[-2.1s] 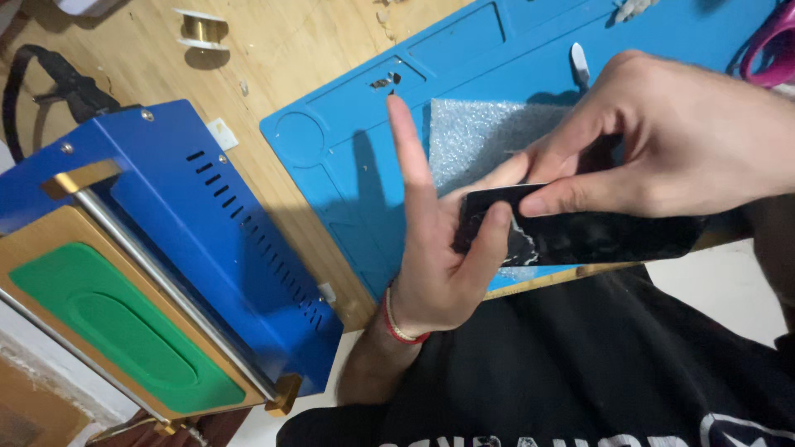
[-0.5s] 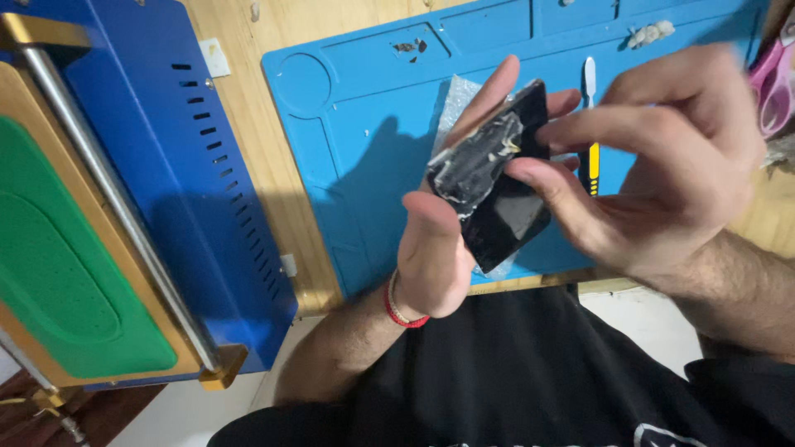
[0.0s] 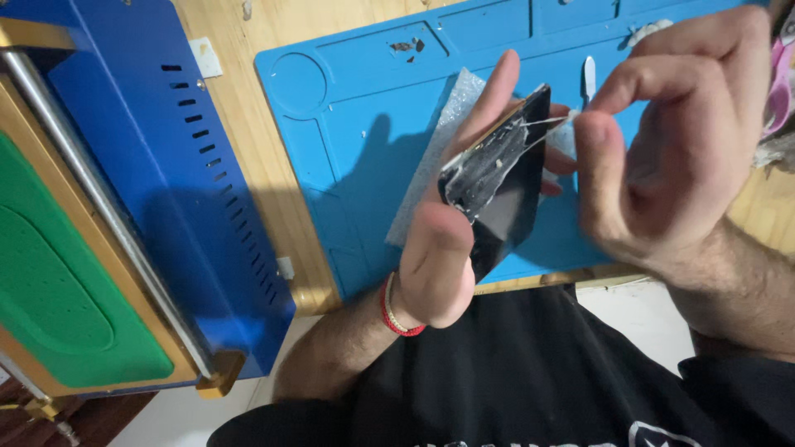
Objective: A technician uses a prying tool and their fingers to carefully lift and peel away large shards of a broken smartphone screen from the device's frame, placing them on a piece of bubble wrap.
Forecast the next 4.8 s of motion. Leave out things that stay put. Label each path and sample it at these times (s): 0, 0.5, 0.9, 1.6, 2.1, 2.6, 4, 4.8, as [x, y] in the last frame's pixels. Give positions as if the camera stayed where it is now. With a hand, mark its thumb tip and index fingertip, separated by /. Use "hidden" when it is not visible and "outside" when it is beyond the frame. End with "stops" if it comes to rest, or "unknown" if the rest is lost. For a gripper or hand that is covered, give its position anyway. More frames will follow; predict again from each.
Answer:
black smartphone screen panel: [501, 184] [513, 176] [539, 190] [484, 199] [479, 207] [488, 229] [456, 212] [479, 200]
left hand: [432, 218]/[509, 67] [486, 268]/[514, 96] [537, 297]/[538, 122] [399, 201]/[470, 58] [400, 187]/[493, 63] [471, 175]/[518, 91] [390, 191]/[464, 69] [447, 239]/[509, 90]
right hand: [596, 105]/[611, 99] [535, 130]/[548, 124] [556, 159]/[569, 144] [562, 131]/[641, 75] [517, 152]/[499, 156] [516, 170]/[538, 165] [539, 176]/[535, 187] [539, 149]/[539, 149]

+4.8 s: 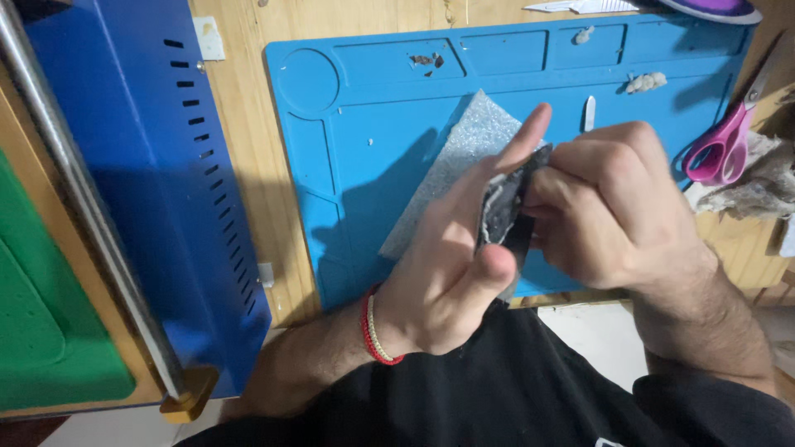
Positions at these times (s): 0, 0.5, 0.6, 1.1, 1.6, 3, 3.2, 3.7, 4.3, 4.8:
black smartphone screen panel: [509, 223] [507, 244] [505, 244] [499, 238] [514, 248] [495, 252] [499, 256] [473, 250] [493, 239] [499, 242]
left hand: [495, 262]/[533, 119] [484, 204]/[543, 127] [480, 199]/[540, 123] [464, 220]/[529, 115] [493, 237]/[542, 130] [466, 211]/[524, 124] [472, 204]/[534, 130] [433, 189]/[505, 117] [456, 239]/[514, 113] [465, 227]/[540, 127]
right hand: [549, 177]/[549, 177] [595, 153]/[572, 175] [601, 152]/[580, 169] [569, 161]/[603, 151] [541, 193]/[540, 193] [538, 192]/[533, 173] [546, 165]/[542, 180] [662, 137]/[657, 168] [516, 185]/[514, 188] [583, 163]/[564, 186]

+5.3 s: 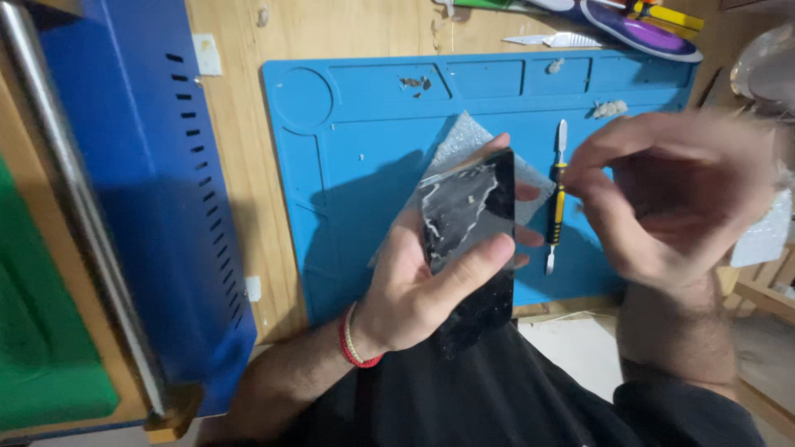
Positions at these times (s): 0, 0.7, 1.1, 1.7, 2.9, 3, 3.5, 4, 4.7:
black smartphone screen panel: [472, 248] [479, 327] [483, 312] [445, 274] [490, 245] [497, 245] [537, 239] [476, 243] [466, 247]
left hand: [503, 243]/[501, 145] [515, 298]/[468, 267] [493, 271]/[471, 229] [481, 260]/[452, 183] [510, 256]/[549, 186] [499, 280]/[539, 158] [518, 259]/[524, 249] [459, 240]/[421, 262] [459, 242]/[438, 261]
right hand: [580, 159]/[586, 161] [503, 282]/[511, 267] [516, 274]/[527, 264] [487, 254]/[488, 251] outside/[696, 251] [689, 148]/[649, 206] [562, 183]/[546, 165] [488, 214]/[450, 194] [477, 221]/[437, 162]

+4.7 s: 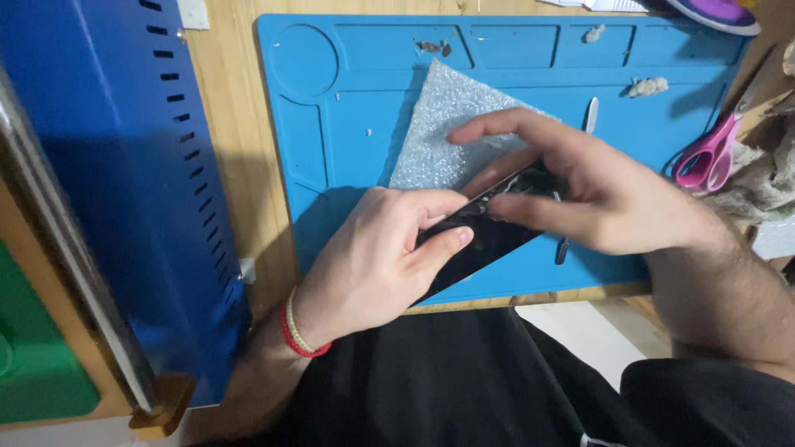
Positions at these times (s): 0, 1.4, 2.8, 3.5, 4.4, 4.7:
black smartphone screen panel: [482, 236] [487, 247] [499, 112] [438, 162] [449, 168] [456, 175]
left hand: [474, 230]/[450, 250] [477, 239]/[471, 230] [449, 202]/[488, 89] [312, 147]/[405, 80] [373, 184]/[347, 136] [384, 188]/[356, 141]
right hand: [496, 208]/[455, 140] [507, 221]/[454, 175] [516, 217]/[491, 175] [493, 260]/[475, 134] [510, 245]/[546, 253] [502, 245]/[552, 270]

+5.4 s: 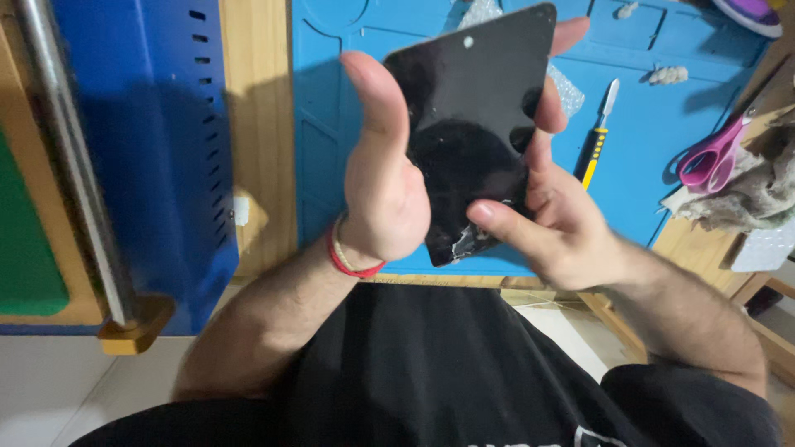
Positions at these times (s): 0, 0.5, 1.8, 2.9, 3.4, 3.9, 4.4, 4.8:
black smartphone screen panel: [470, 134] [474, 136] [476, 130] [469, 130] [535, 66] [531, 62] [540, 63] [521, 70]
left hand: [405, 140]/[374, 78] [404, 126]/[367, 61] [401, 120]/[385, 38] [380, 47]/[518, 101] [401, 131]/outside [462, 160]/[475, 103] [483, 127]/[518, 91] [465, 128]/[476, 79]
right hand: [478, 209]/[491, 102] [487, 234]/[474, 221] [445, 246]/[442, 163] [440, 258]/[449, 157] [487, 223]/[524, 107] [477, 214]/[514, 83] [477, 233]/[496, 100] [464, 214]/[488, 94]

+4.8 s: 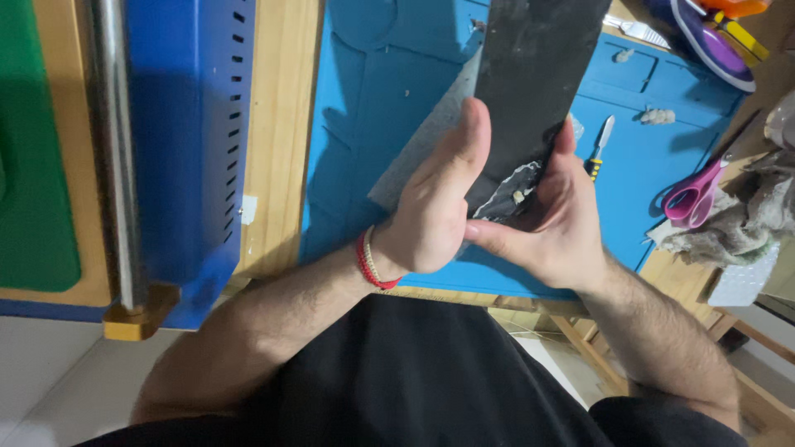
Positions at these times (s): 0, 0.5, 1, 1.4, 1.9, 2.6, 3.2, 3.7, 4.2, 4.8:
black smartphone screen panel: [528, 99] [514, 104] [517, 122] [519, 132] [516, 136] [493, 120] [395, 104] [383, 119] [451, 145] [522, 119]
left hand: [471, 149]/[483, 104] [454, 159]/[467, 105] [477, 90]/[552, 181] [490, 92]/[536, 181] [485, 94]/[525, 199] [434, 180]/[440, 124] [321, 182]/[503, 134] [300, 183]/[448, 101] [391, 241]/[388, 186] [488, 144]/[476, 202]
right hand: [467, 229]/[497, 118] [484, 220]/[493, 133] [472, 276]/[470, 237] [466, 210]/[454, 253] [469, 359]/[519, 245] [528, 210]/[538, 197] [610, 133]/[695, 119] [482, 6]/[485, 28] [486, 214]/[485, 211] [523, 180]/[538, 193]

